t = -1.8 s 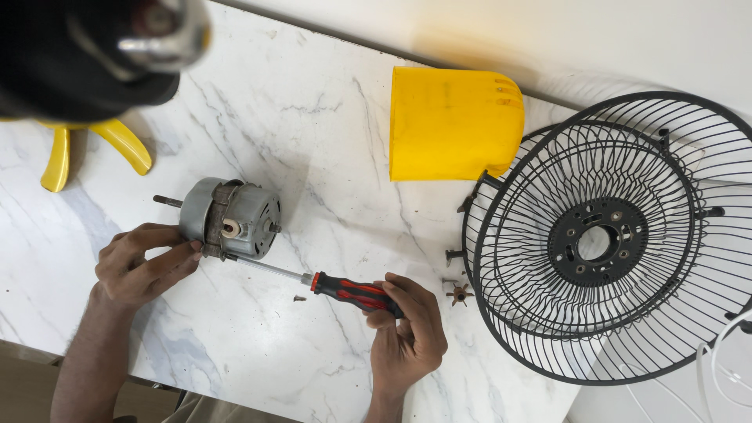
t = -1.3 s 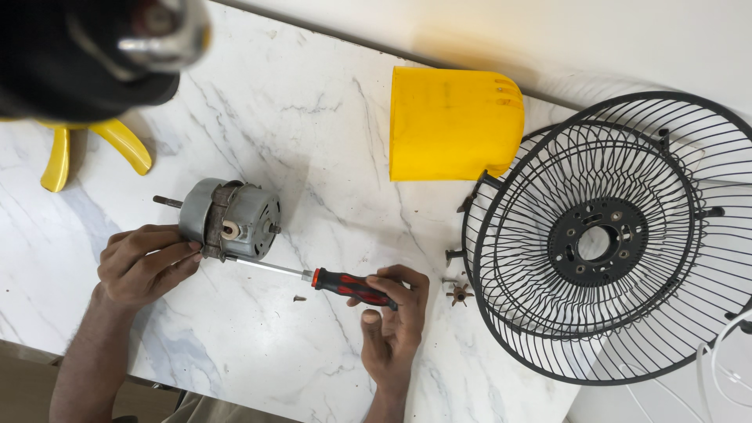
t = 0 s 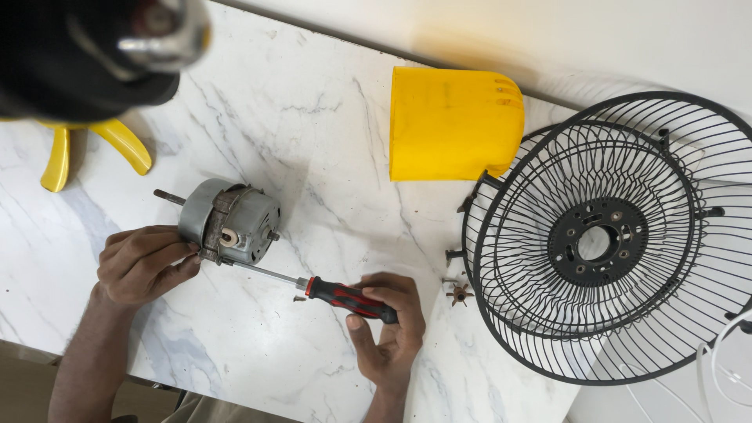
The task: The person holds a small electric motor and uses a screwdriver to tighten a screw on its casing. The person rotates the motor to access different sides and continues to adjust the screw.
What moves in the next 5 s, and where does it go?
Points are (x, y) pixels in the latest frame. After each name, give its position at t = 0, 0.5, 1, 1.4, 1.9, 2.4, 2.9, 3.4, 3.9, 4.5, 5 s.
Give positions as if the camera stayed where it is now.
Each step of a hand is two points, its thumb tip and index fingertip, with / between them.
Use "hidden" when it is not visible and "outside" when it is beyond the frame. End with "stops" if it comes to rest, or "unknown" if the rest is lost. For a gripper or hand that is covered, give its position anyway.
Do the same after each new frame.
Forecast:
right hand: (351, 314)/(369, 293) (372, 308)/(387, 288) (357, 310)/(375, 288) (359, 313)/(374, 292) (356, 317)/(376, 296) (356, 318)/(377, 297) (356, 313)/(375, 292) (349, 301)/(374, 281) (349, 305)/(376, 278) (351, 314)/(376, 295) (343, 305)/(372, 282)

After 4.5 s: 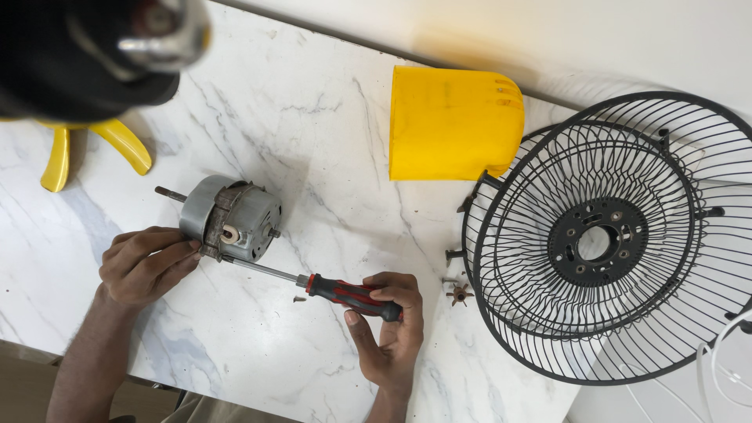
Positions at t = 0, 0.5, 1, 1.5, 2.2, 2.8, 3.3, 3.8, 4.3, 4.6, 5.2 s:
right hand: (351, 314)/(375, 296) (342, 305)/(372, 282) (349, 304)/(371, 286) (352, 299)/(379, 281) (358, 321)/(379, 295) (355, 306)/(376, 288) (347, 310)/(372, 284) (358, 307)/(386, 281) (365, 315)/(387, 280) (357, 298)/(381, 275) (357, 308)/(378, 286)

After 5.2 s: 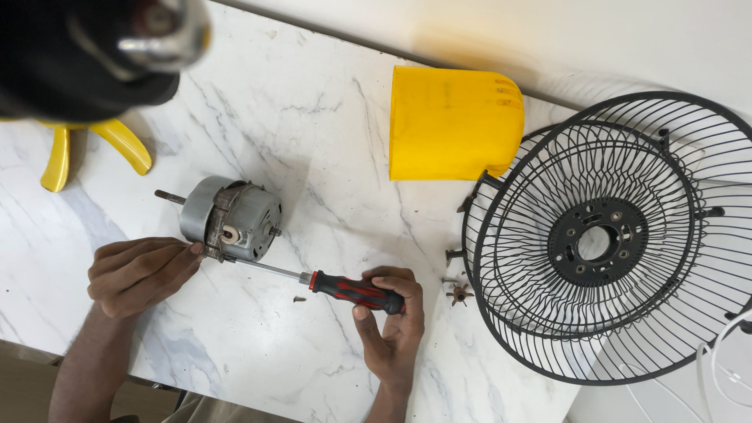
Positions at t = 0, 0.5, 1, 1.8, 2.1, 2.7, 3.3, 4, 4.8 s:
right hand: (357, 308)/(378, 286) (351, 310)/(372, 289) (347, 302)/(374, 281) (353, 310)/(375, 289) (347, 305)/(371, 282) (349, 310)/(371, 287) (358, 317)/(377, 296) (357, 323)/(374, 300) (375, 304)/(398, 277)

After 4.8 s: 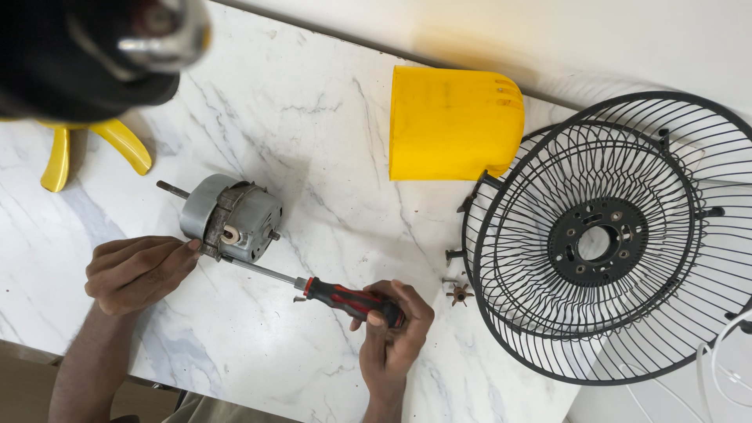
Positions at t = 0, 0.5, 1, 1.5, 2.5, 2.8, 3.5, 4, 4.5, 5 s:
right hand: (375, 304)/(399, 277) (355, 318)/(381, 301) (375, 346)/(379, 306) (359, 318)/(374, 289) (367, 293)/(372, 284) (356, 303)/(371, 285) (350, 316)/(365, 299) (353, 317)/(384, 289) (360, 293)/(381, 273) (355, 299)/(371, 282)

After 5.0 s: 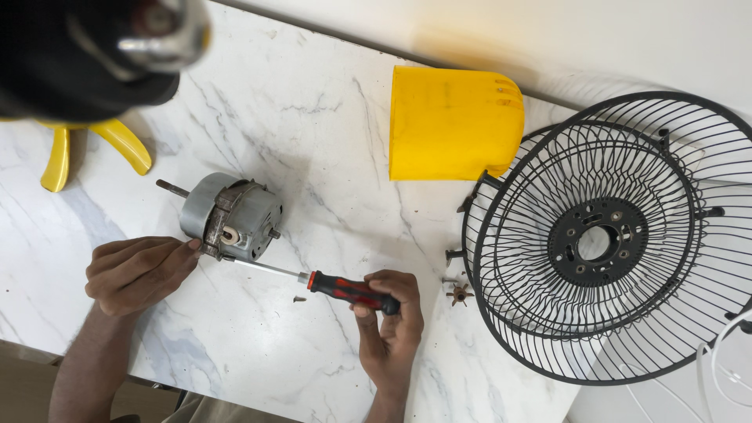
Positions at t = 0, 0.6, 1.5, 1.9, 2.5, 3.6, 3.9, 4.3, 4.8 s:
right hand: (355, 299)/(371, 282) (349, 323)/(364, 306) (360, 318)/(376, 304) (358, 316)/(378, 297) (355, 314)/(370, 292) (357, 302)/(377, 280) (362, 299)/(380, 276) (354, 314)/(377, 288) (356, 300)/(376, 277)

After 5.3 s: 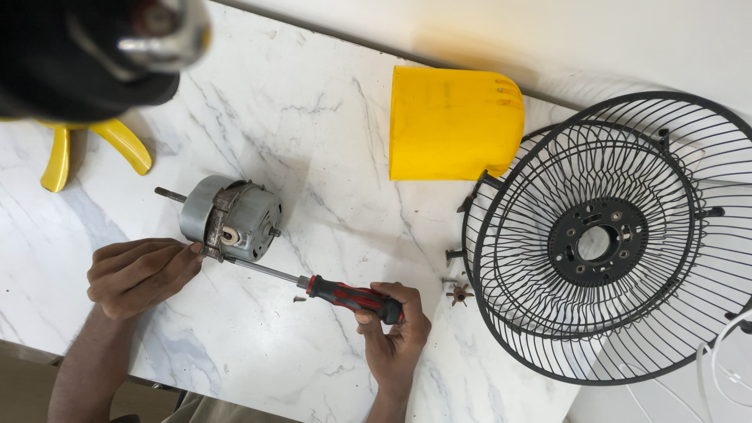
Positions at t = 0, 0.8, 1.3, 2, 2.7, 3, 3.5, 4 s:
right hand: (356, 298)/(375, 278) (356, 312)/(376, 300) (352, 311)/(376, 292) (354, 301)/(377, 283) (349, 315)/(379, 293) (349, 312)/(375, 288) (344, 308)/(375, 286) (351, 306)/(374, 287)

